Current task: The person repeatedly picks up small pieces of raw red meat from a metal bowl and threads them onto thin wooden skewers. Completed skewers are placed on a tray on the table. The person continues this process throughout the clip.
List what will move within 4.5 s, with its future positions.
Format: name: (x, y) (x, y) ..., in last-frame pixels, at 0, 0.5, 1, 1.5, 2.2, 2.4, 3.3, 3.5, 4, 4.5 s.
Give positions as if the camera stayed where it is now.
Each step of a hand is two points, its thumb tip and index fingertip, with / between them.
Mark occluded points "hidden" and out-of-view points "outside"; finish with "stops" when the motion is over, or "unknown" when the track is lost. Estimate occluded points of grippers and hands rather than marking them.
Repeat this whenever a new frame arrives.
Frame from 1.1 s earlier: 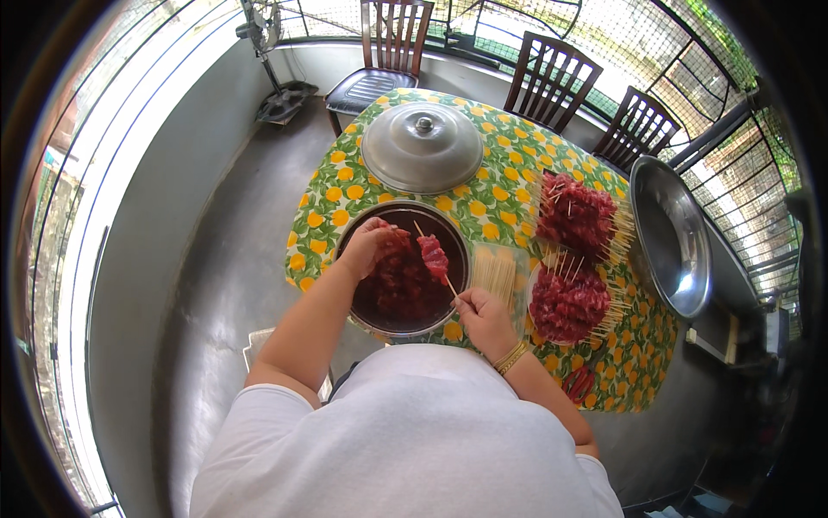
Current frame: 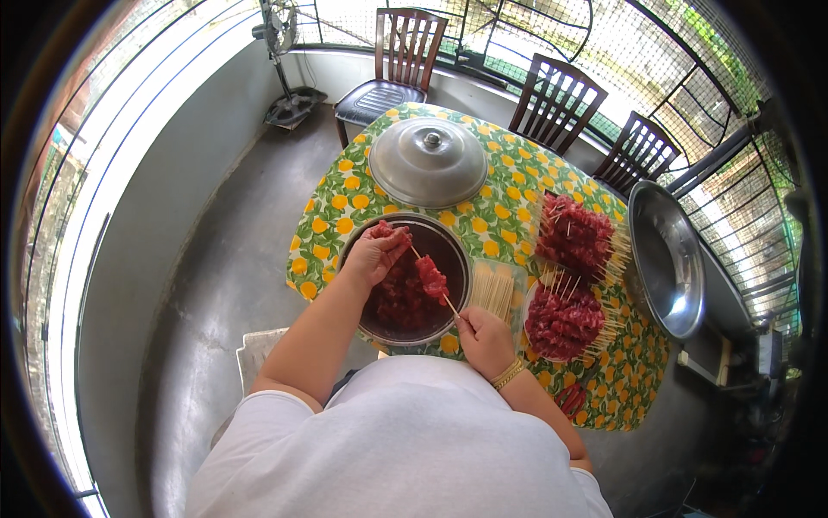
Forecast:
piece of raw red meat: (386, 233) (388, 226) (391, 223) (393, 220) (401, 221) (403, 222) (412, 227) (414, 230) stops
left hand: (397, 231)/(394, 226) (401, 229)/(398, 219) (405, 227)/(404, 217) (407, 225)/(405, 214) (412, 222)/(403, 208) (417, 222)/(402, 210) (417, 224)/(413, 216) (421, 228)/(416, 219) (414, 223)/(418, 221) (412, 222)/(416, 217)

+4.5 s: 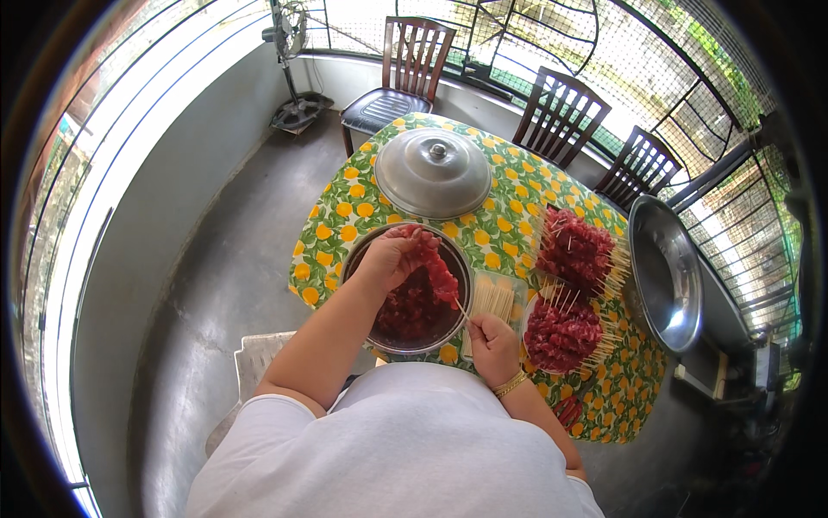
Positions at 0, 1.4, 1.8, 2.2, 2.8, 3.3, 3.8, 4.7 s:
piece of raw red meat: (420, 245) (426, 240) (432, 231) (437, 234) (432, 243) (433, 237) stops
left hand: (416, 233)/(420, 228) (430, 229)/(431, 223) (420, 216)/(423, 206) (428, 219)/(436, 218) (431, 228)/(434, 233) (448, 263)/(448, 253) (445, 265)/(446, 256) (443, 264)/(441, 256)
right hand: (470, 326)/(472, 326) (473, 324)/(476, 324) (470, 323)/(473, 324) (474, 322)/(477, 322) (469, 323)/(471, 324) (458, 314)/(458, 316) (452, 309)/(450, 313) (452, 303)/(452, 310)

